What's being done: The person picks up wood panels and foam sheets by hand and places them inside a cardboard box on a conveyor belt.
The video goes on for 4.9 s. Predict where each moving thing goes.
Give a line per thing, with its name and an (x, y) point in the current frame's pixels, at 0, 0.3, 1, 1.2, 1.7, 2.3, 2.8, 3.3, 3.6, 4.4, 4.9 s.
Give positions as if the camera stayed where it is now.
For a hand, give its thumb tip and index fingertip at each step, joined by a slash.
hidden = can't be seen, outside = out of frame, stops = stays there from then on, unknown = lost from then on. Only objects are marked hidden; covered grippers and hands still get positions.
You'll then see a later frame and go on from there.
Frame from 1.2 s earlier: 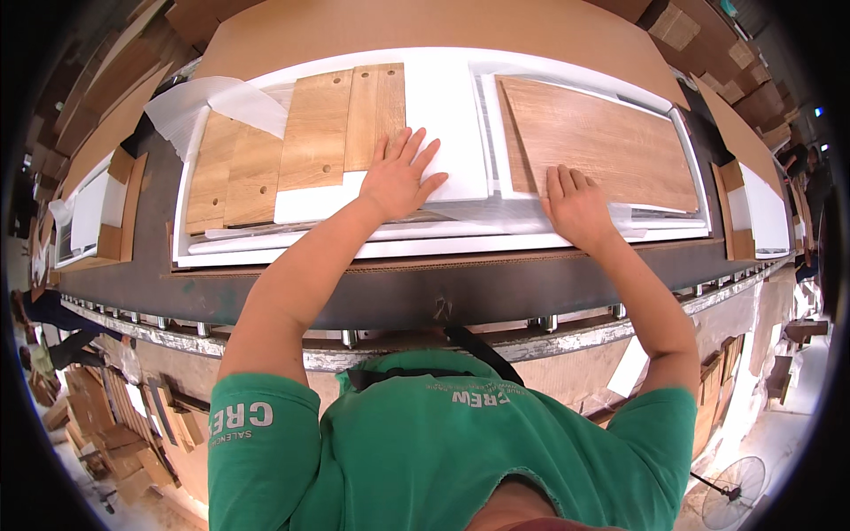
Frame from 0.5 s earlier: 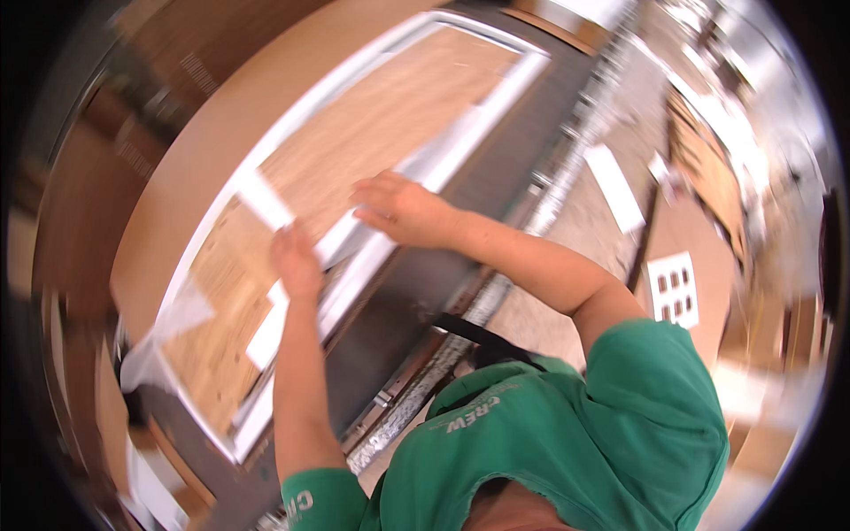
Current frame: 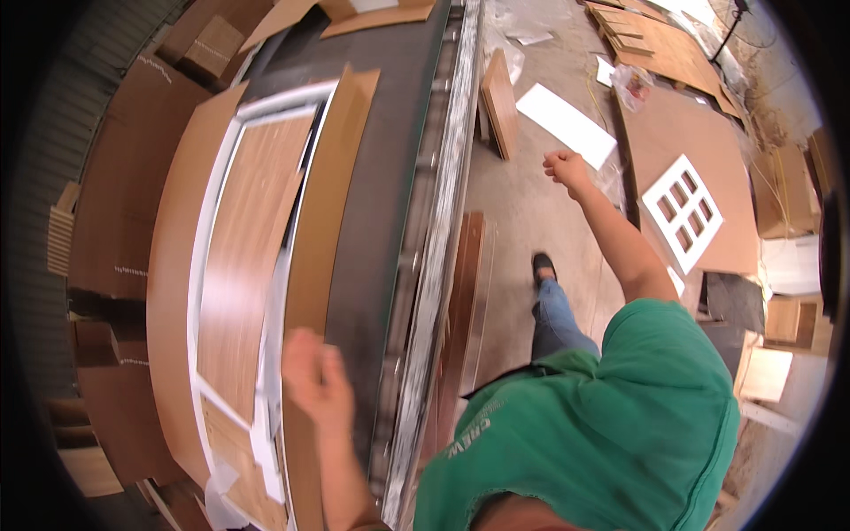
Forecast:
wood-grain panel: (501, 100) (501, 100) (500, 90) (512, 95) (535, 148) (523, 430) outside outside outside outside outside
left hand: (325, 353)/(313, 342) (465, 197)/(456, 178) (463, 194)/(452, 178) (463, 194)/(452, 178) (473, 173)/(458, 155) (538, 465)/(545, 450) outside outside outside outside outside
right hand: (543, 157)/(542, 165) (505, 111)/(507, 117) (488, 98)/(493, 106) (507, 99)/(511, 108) (550, 149)/(551, 158) (562, 421)/(571, 420) outside outside outside outside outside

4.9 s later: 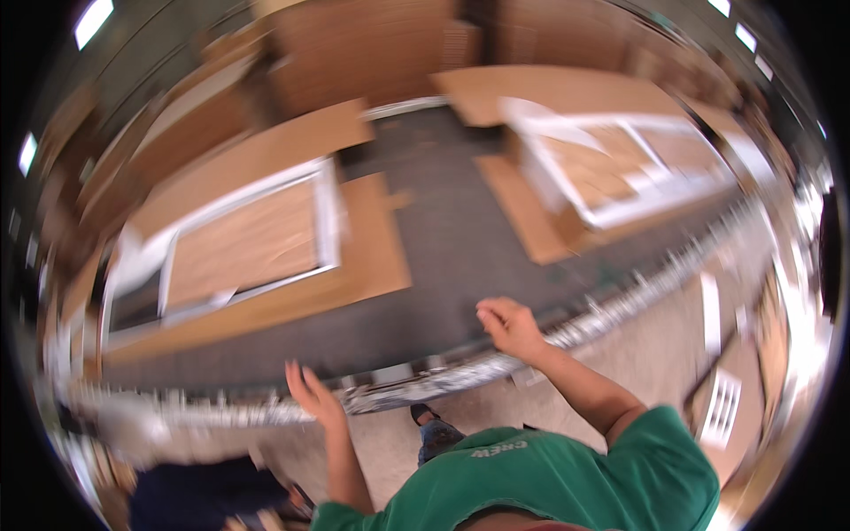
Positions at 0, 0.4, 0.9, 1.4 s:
left hand: (312, 370)/(298, 361) (596, 400)/(598, 388) (694, 365)/(694, 360) (697, 340)/(692, 337)
right hand: (485, 315)/(483, 310) (639, 411)/(638, 408) (610, 489)/(604, 495) (688, 438)/(682, 442)

